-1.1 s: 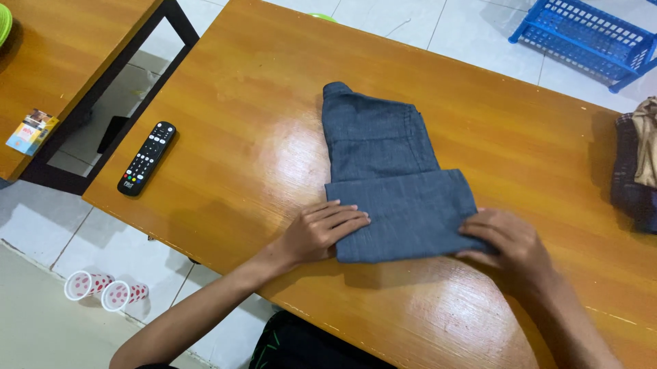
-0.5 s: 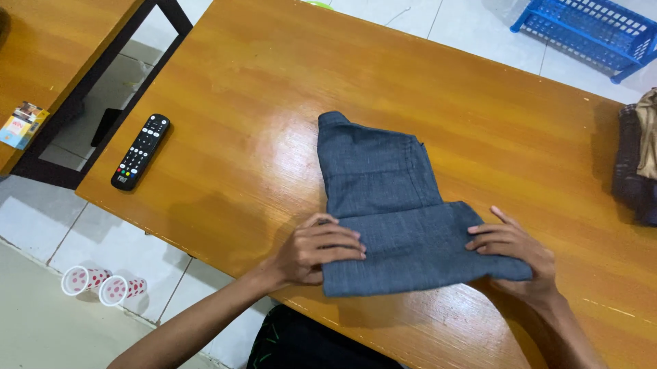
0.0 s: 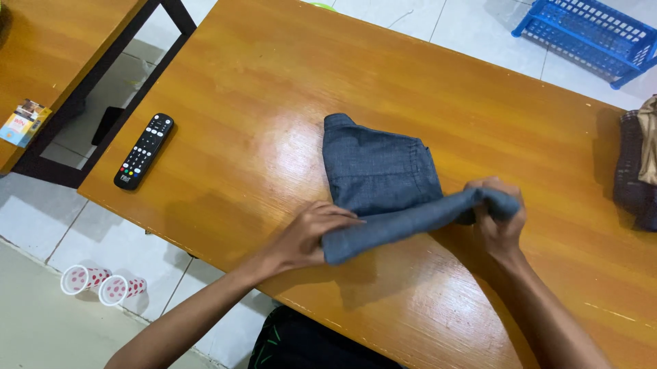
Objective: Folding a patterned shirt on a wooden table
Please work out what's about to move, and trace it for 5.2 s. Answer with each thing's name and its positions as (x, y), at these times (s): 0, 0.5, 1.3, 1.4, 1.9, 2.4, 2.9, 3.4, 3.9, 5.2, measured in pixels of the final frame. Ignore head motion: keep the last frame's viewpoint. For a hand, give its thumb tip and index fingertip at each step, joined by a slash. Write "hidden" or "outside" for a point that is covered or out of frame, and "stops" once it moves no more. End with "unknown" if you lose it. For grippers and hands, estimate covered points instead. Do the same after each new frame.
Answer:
grey-blue folded garment: (395, 195) (380, 161) (383, 165) (383, 165) (383, 165) (383, 165) (383, 165) (379, 159) (395, 160) (652, 285)
left hand: (354, 257)/(359, 223) (338, 163)/(332, 155) (367, 164)/(368, 129) (368, 164)/(369, 129) (345, 217)/(374, 185) (383, 170)/(390, 132) (374, 171)/(376, 135) (389, 207)/(410, 176) (417, 184)/(420, 165) outside
right hand: (465, 192)/(477, 192) (423, 126)/(436, 127) (372, 160)/(379, 124) (392, 154)/(399, 122) (396, 154)/(399, 126) (377, 172)/(368, 144) (411, 151)/(420, 119) (460, 192)/(463, 159) (479, 205)/(492, 170) outside

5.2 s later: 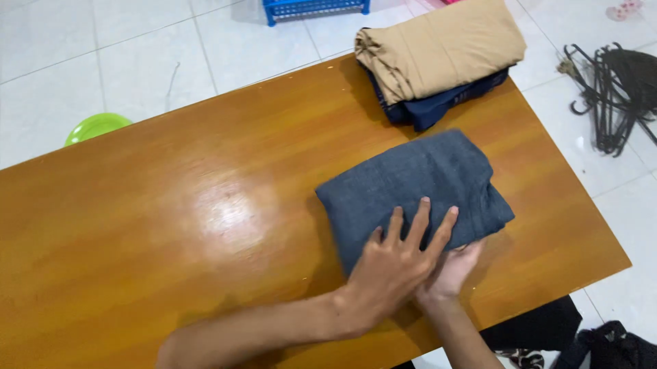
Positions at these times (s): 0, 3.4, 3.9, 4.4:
grey-blue folded garment: (413, 200) hidden (429, 96) (429, 96)
right hand: (488, 225)/(449, 203) outside (529, 356)/(524, 351) (501, 304)/(551, 337)

